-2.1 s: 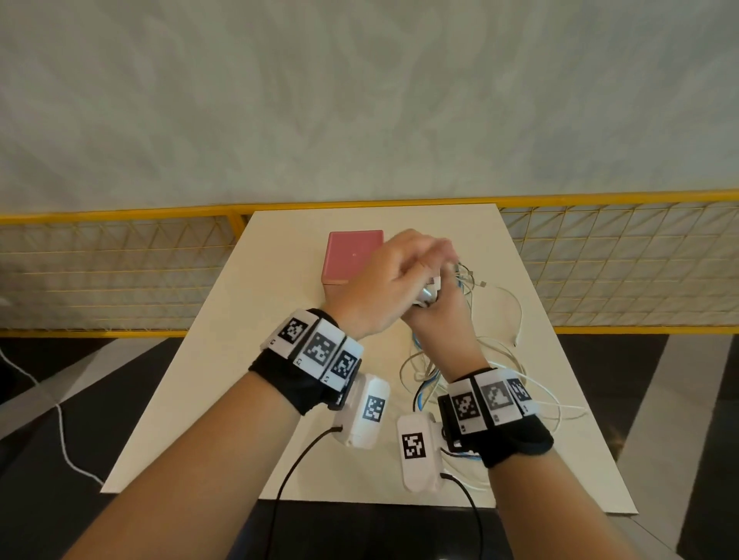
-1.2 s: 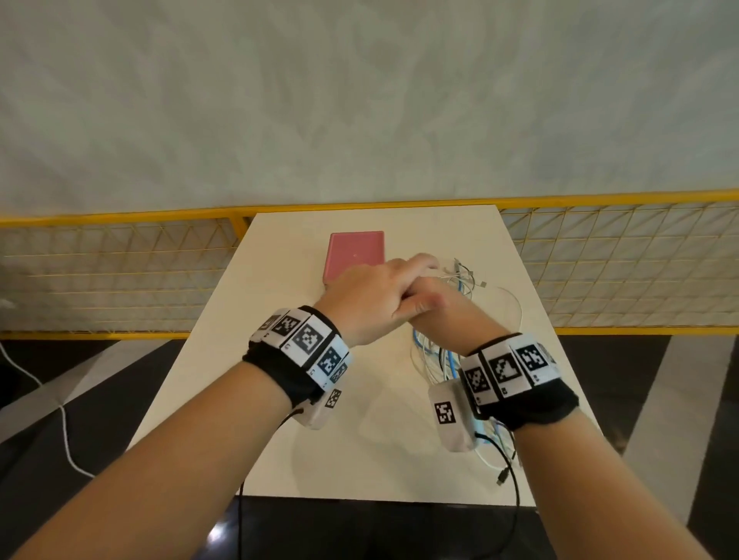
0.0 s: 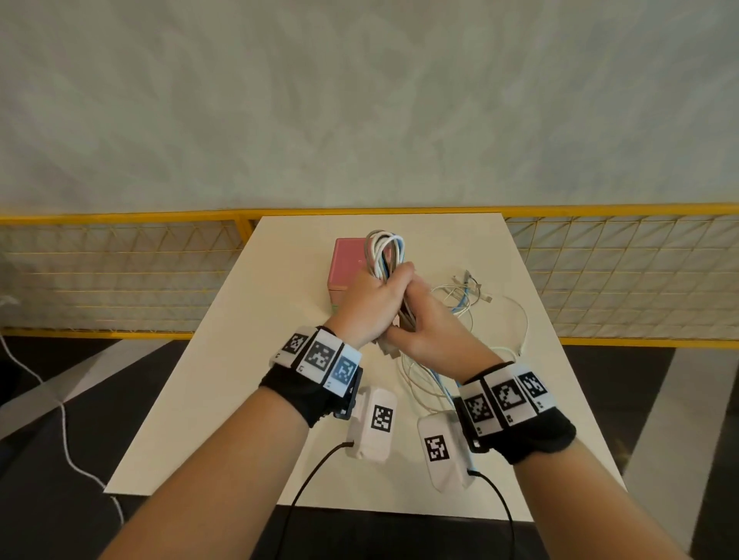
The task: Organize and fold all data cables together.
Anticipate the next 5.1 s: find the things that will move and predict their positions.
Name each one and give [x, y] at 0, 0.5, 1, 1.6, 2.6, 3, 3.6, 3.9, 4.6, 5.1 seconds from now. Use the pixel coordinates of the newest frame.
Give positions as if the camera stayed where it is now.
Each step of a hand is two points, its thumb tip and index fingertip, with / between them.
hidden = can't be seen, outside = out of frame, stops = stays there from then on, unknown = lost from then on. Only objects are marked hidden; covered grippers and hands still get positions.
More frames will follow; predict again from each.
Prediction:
bundle of white, blue and black data cables: [387, 260] [352, 244] [329, 224] [380, 308] [360, 285] [338, 259] [290, 206] [305, 234] [344, 267] [341, 271]
left hand: [416, 264]/[423, 287] [357, 210]/[388, 239] [361, 194]/[349, 244] [422, 322]/[401, 320] [406, 261]/[393, 292] [354, 226]/[368, 252] [320, 155]/[316, 189] [346, 204]/[331, 230] [369, 272]/[364, 274] [380, 250]/[370, 267]
right hand: [387, 327]/[379, 301] [400, 328]/[386, 295] [376, 320]/[372, 333] [414, 289]/[397, 245] [377, 287]/[373, 305] [359, 316]/[361, 288] [338, 305]/[336, 319] [371, 289]/[362, 289] [370, 273]/[357, 243] [381, 252]/[381, 271]

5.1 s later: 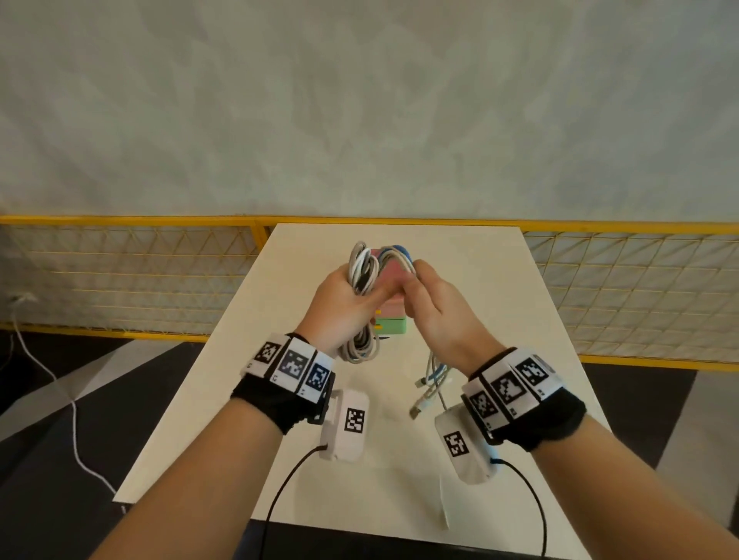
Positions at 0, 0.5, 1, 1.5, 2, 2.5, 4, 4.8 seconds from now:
bundle of white, blue and black data cables: [364, 289] [370, 290] [339, 264] [330, 240] [358, 296] [372, 309] [370, 290] [374, 308]
left hand: [405, 269]/[392, 284] [408, 260]/[400, 273] [350, 229]/[358, 247] [359, 206]/[356, 233] [392, 295]/[374, 292] [403, 324]/[400, 307] [394, 288]/[393, 279] [402, 311]/[402, 297]
right hand: [405, 271]/[406, 291] [376, 287]/[372, 296] [381, 321]/[391, 296] [365, 323]/[360, 329] [392, 295]/[398, 288] [401, 319]/[382, 253] [412, 259]/[377, 267] [414, 288]/[394, 282]

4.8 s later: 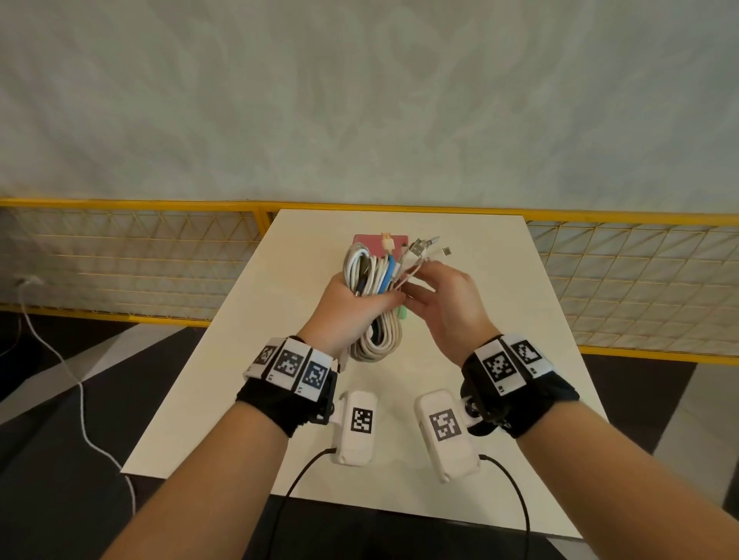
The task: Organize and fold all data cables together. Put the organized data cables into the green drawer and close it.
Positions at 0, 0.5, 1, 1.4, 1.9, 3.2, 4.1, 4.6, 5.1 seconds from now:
bundle of white, blue and black data cables: [374, 289] [376, 294] [356, 314] [348, 309] [350, 324] [346, 301] [367, 295] stops
green drawer with yellow handle: [402, 312] [402, 312] [402, 312] hidden hidden hidden [396, 308] [381, 322] [375, 338]
left hand: [402, 291]/[402, 278] [409, 294]/[399, 272] [374, 321]/[372, 324] [377, 311]/[376, 295] [383, 323]/[380, 303] [372, 299]/[362, 284] [358, 309]/[364, 265] [351, 311]/[365, 267] [352, 317]/[363, 271]
right hand: [414, 270]/[394, 264] [406, 277]/[382, 270] [391, 304]/[417, 229] [380, 317]/[367, 306] [371, 342]/[353, 311] [349, 303]/[337, 299] [374, 311]/[391, 309] [380, 331]/[405, 327] [398, 339]/[408, 310]

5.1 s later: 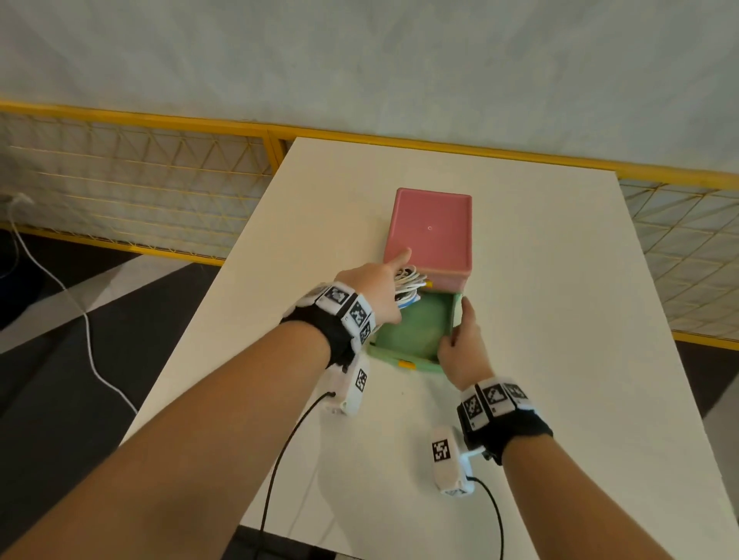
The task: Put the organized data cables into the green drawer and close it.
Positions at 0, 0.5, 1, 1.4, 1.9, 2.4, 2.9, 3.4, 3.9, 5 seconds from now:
bundle of white, blue and black data cables: [408, 286] [423, 301] [432, 307] [432, 310] [429, 315] [425, 313] [414, 326] [419, 328] [432, 321] [413, 326]
left hand: [393, 313]/[410, 247] [420, 304]/[408, 307] [417, 326]/[405, 312] [431, 324]/[406, 292] [431, 350]/[409, 288] [426, 348]/[406, 286] [383, 344]/[389, 335] [375, 345]/[381, 342] [404, 364]/[431, 328] [379, 272]/[406, 250]
right hand: [446, 340]/[461, 299] [420, 353]/[439, 299] [437, 360]/[439, 303] [432, 356]/[435, 303] [436, 359]/[431, 304] [436, 359]/[430, 302] [440, 369]/[427, 329] [442, 357]/[427, 336] [436, 363]/[432, 356] [426, 372]/[411, 329]

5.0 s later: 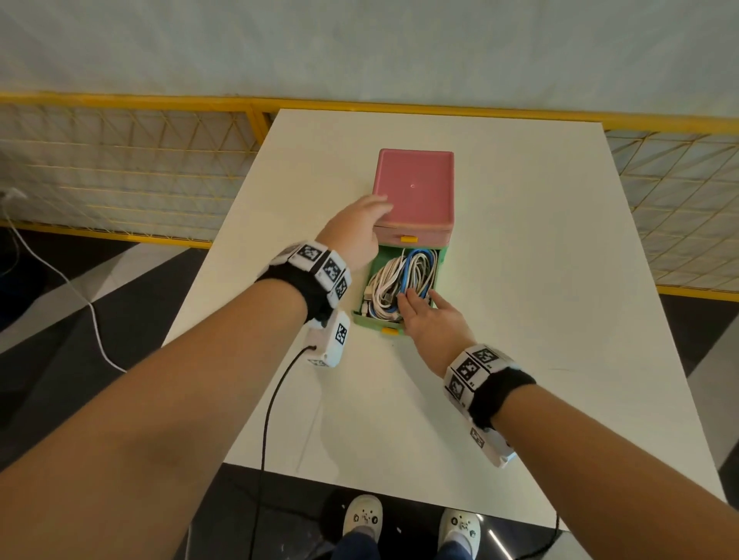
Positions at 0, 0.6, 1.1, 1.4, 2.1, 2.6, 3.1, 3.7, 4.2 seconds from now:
bundle of white, blue and black data cables: [400, 281] [404, 270] [408, 271] [402, 263] [402, 259] [405, 260] [408, 260] [405, 253] hidden
green drawer with yellow handle: [397, 293] [407, 283] [408, 284] [404, 275] [404, 273] [403, 273] [405, 273] [405, 263] [407, 255]
left hand: [364, 230]/[389, 207] [371, 242]/[399, 202] [398, 287]/[394, 222] [397, 272]/[395, 222] [373, 251]/[394, 216] [377, 250]/[395, 218] [376, 254]/[394, 225] [359, 233]/[393, 215] [370, 225]/[398, 210]
right hand: [414, 324]/[399, 284] [430, 297]/[412, 262] [418, 304]/[414, 267] [419, 286]/[409, 257] [424, 269]/[418, 269] [405, 282]/[416, 263] [431, 295]/[416, 277] [423, 284]/[440, 247] [403, 260]/[444, 238]

